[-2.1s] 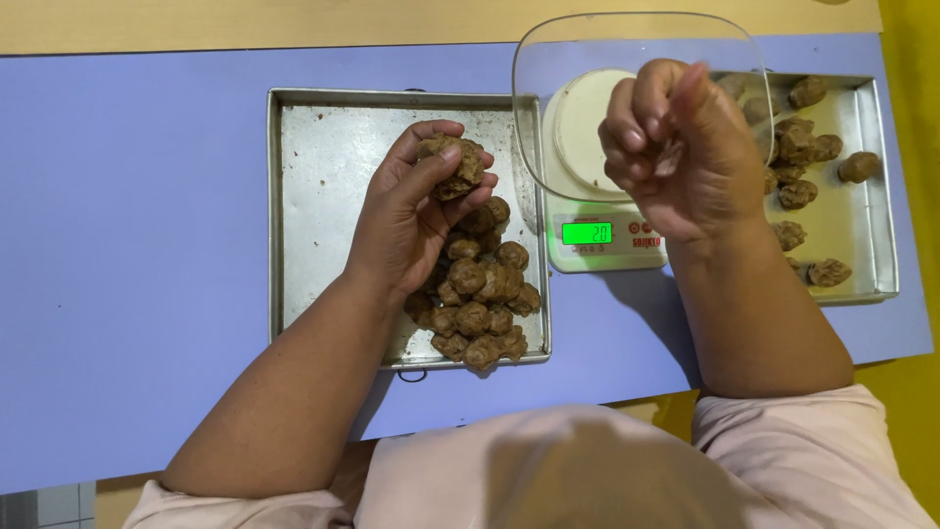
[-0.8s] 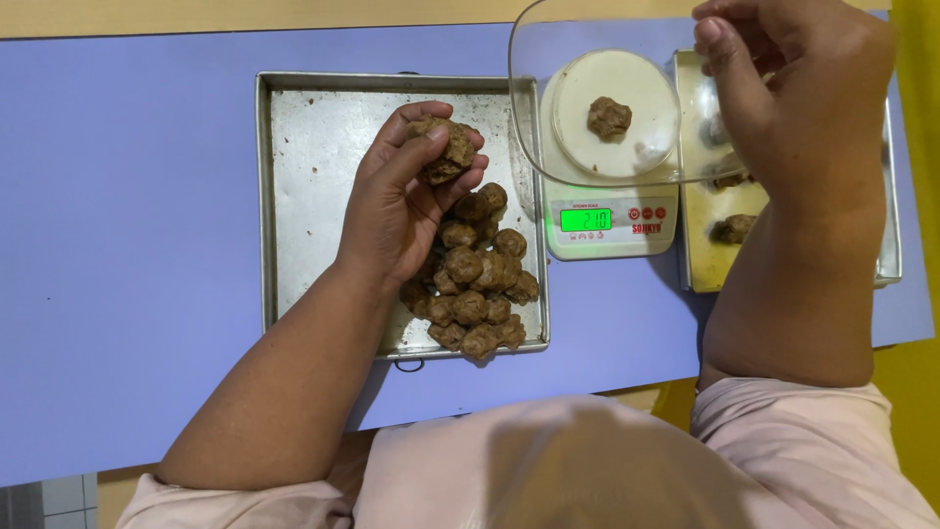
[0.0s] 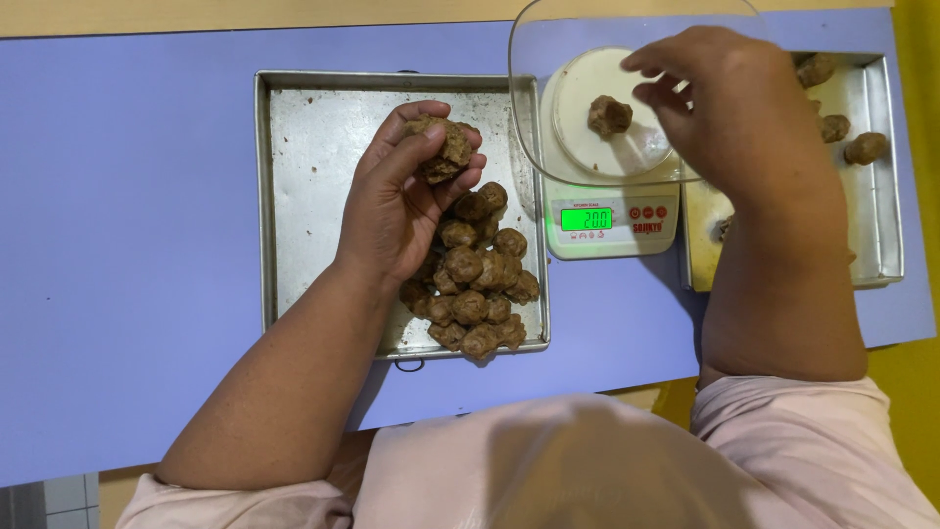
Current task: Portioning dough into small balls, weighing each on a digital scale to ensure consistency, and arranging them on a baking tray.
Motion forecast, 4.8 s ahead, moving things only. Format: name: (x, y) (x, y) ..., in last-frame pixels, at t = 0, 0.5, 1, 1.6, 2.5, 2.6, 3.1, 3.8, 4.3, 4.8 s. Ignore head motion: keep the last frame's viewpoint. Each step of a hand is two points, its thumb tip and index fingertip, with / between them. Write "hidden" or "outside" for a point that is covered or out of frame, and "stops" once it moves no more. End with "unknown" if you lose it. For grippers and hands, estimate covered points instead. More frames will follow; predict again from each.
brown dough ball: (608, 116) (612, 99) (454, 193) hidden hidden hidden hidden hidden (447, 174) (447, 174)
brown dough lump: (442, 148) (411, 117) (401, 91) (492, 166) (506, 175) (504, 173) (480, 159) (442, 170) (423, 169) (405, 169)
brown dough ball: hidden hidden hidden hidden hidden hidden (556, 131) (641, 96) (660, 131) (635, 87)
left hand: (440, 133)/(440, 115) (391, 115)/(394, 91) (400, 113)/(376, 76) (503, 185)/(496, 138) (492, 173)/(492, 155) (486, 168)/(485, 151) (466, 148)/(481, 116) (437, 122)/(459, 121) (369, 98)/(393, 180) (375, 103)/(409, 149)
right hand: (645, 95)/(627, 68) (605, 116)/(600, 79) (504, 216)/(486, 165) (504, 196)/(500, 149) (535, 169)/(526, 142) (542, 161)/(527, 135) (605, 101)/(542, 101) (614, 98)/(603, 53) (803, 3)/(742, 118) (624, 105)/(605, 75)

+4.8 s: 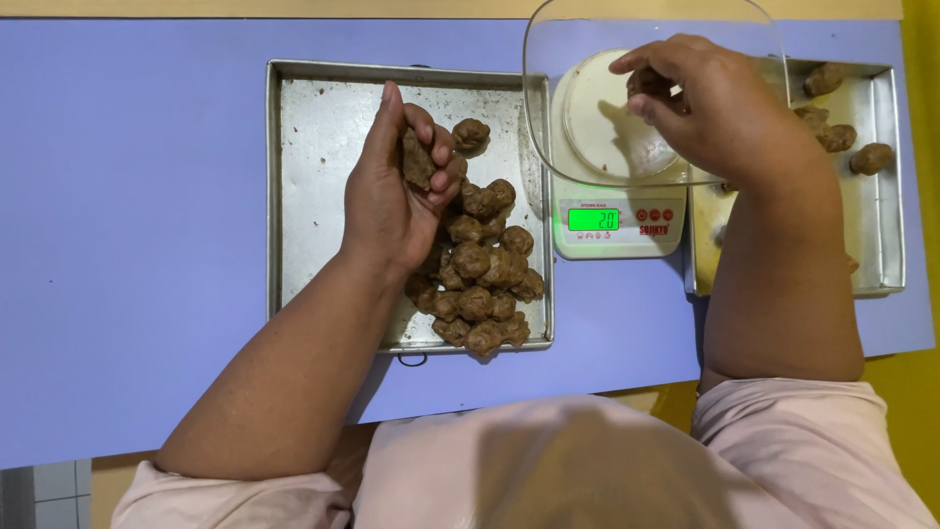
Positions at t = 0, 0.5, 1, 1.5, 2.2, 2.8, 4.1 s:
brown dough lump: (417, 159) (419, 160) (419, 160) (418, 158) (418, 158) (419, 159) (447, 145)
brown dough ball: (649, 85) (625, 129) stops
left hand: (390, 91)/(423, 139) (403, 94)/(420, 143) (405, 95)/(419, 139) (405, 94)/(422, 140) (405, 95)/(422, 137) (405, 95)/(422, 139) (412, 93)/(460, 108)
right hand: (636, 103)/(619, 73) (721, 15)/(714, 18) (713, 26)/(708, 39) (675, 70)/(668, 66) (669, 106)/(651, 116) (652, 133)/(637, 126) (641, 91)/(639, 75)

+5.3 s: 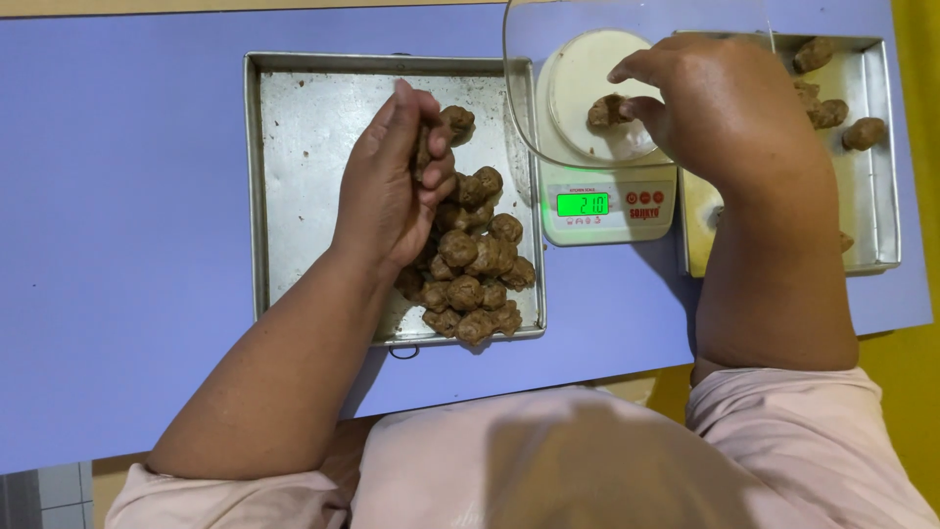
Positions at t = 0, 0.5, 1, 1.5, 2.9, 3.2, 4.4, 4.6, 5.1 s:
brown dough lump: (423, 150) (406, 152) (389, 154) (448, 153) hidden (391, 152) (450, 162) (461, 164) (427, 142)
left hand: (404, 90)/(431, 115) (347, 75)/(388, 147) (363, 79)/(394, 140) (426, 97)/(473, 133) (361, 74)/(395, 129) (371, 77)/(395, 129) (459, 121)/(513, 138) (449, 116)/(498, 121) (368, 79)/(407, 121)
right hand: (634, 108)/(622, 70) (663, 103)/(648, 86) (647, 111)/(632, 105) (615, 55)/(620, 64) (643, 106)/(618, 82) (624, 113)/(610, 109) (480, 189)/(451, 166) (570, 128)/(542, 81) (622, 127)/(605, 92)

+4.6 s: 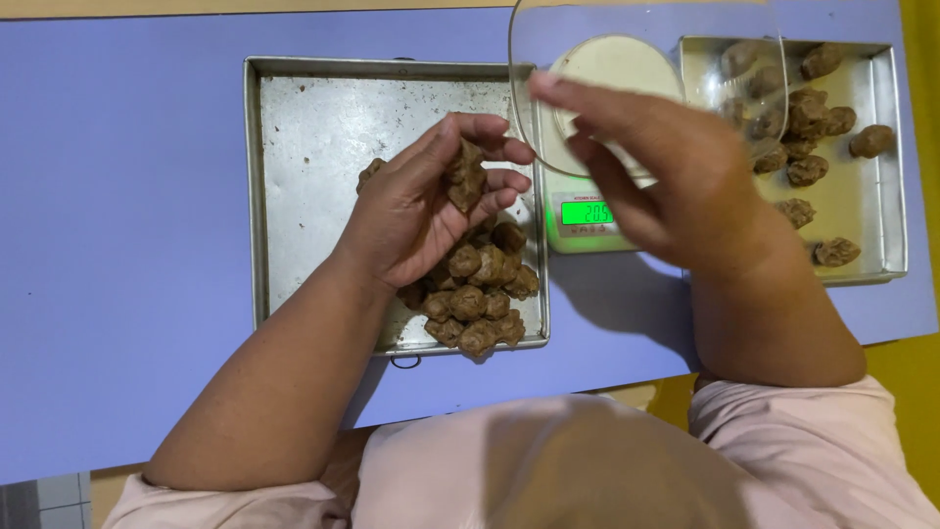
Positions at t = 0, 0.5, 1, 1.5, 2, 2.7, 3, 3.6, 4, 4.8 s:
brown dough lump: (464, 173) (429, 151) (398, 131) (426, 123) (488, 133) (587, 71) (612, 103) (626, 99) (626, 99) (619, 106)
brown dough ball: (613, 119) (614, 120) (565, 133) (444, 220) stops
left hand: (453, 126)/(502, 131) (370, 87)/(410, 130) (366, 112)/(384, 75) (406, 96)/(417, 74) (452, 127)/(494, 93) (424, 112)/(455, 71) (386, 89)/(411, 77) (388, 94)/(412, 80) stops
right hand: (576, 140)/(549, 93) (627, 134)/(610, 99) (567, 158)/(555, 108) (486, 225)/(451, 213) (517, 147)/(514, 119) (602, 84)/(616, 46) (623, 100)/(617, 83) (690, 59)/(666, 56) (676, 62)/(669, 59) (631, 108)/(635, 97)

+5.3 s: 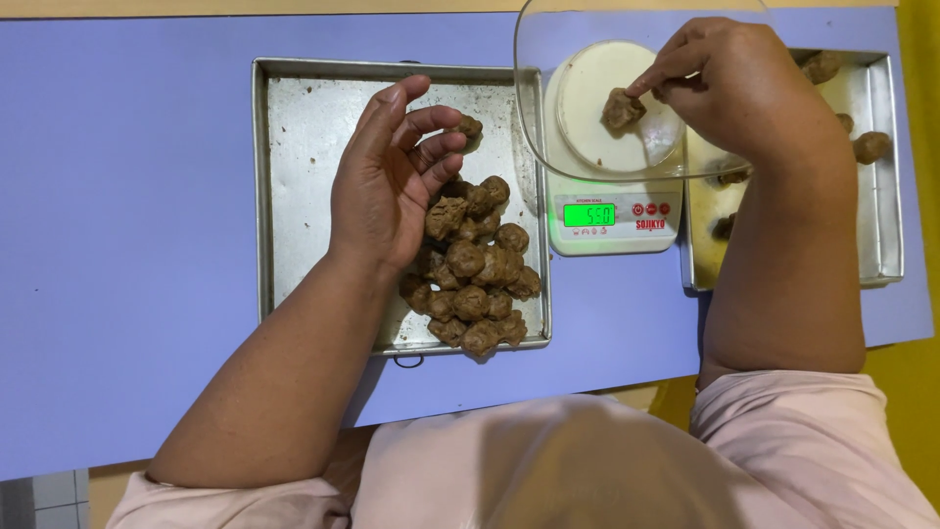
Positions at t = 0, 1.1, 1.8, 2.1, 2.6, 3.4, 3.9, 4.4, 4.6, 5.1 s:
small dough scrap: hidden (676, 37) (496, 163) (489, 144) (487, 143) (508, 167) (494, 156) (467, 124) (465, 126) (457, 122)
left hand: (398, 96)/(421, 86) (401, 97)/(426, 88) (504, 176)/(511, 151) (481, 146)/(490, 124) (479, 142)/(491, 121) (510, 178)/(516, 128) (500, 167)/(505, 136) (450, 118)/(455, 104) (445, 117)/(450, 105) (436, 107)/(439, 103)
right hand: (667, 87)/(637, 88) (675, 50)/(671, 25) (527, 187)/(517, 171) (661, 82)/(647, 58) (636, 99)/(627, 83) (556, 159)/(541, 149) (553, 177)/(510, 162) (691, 56)/(680, 45) (675, 78)/(656, 68) (631, 124)/(614, 101)

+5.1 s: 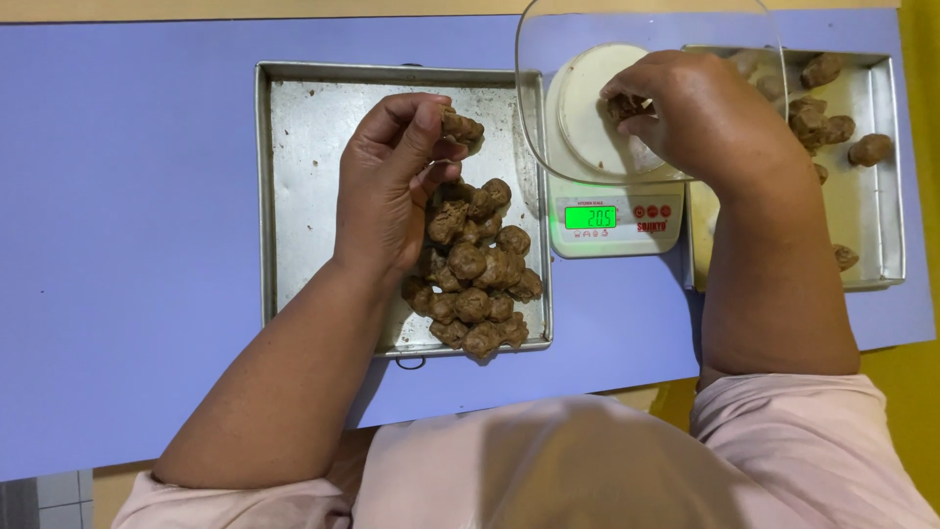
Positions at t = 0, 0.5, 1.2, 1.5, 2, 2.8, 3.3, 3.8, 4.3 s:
brown dough lump: (624, 106) (682, 34) (587, 166) (561, 203) (528, 248) (512, 220) stops
small dough scrap: (457, 126) (444, 115) (397, 113) (368, 184) (365, 204) (362, 203) (362, 203) (362, 203) hidden
left hand: (436, 112)/(439, 108) (425, 107)/(423, 77) (399, 126)/(392, 95) (358, 182)/(358, 171) (363, 214)/(362, 197) (339, 178)/(336, 158) (258, 172)/(244, 137) (270, 195)/(261, 144) (441, 157)/(445, 114)
right hand: (631, 127)/(614, 105) (713, 31)/outside (622, 241)/(627, 259) (570, 271)/(592, 323) (519, 272)/(523, 227) (540, 260)/(528, 237) (629, 251)/(620, 210) (625, 248)/(616, 200) (703, 212)/(719, 196)

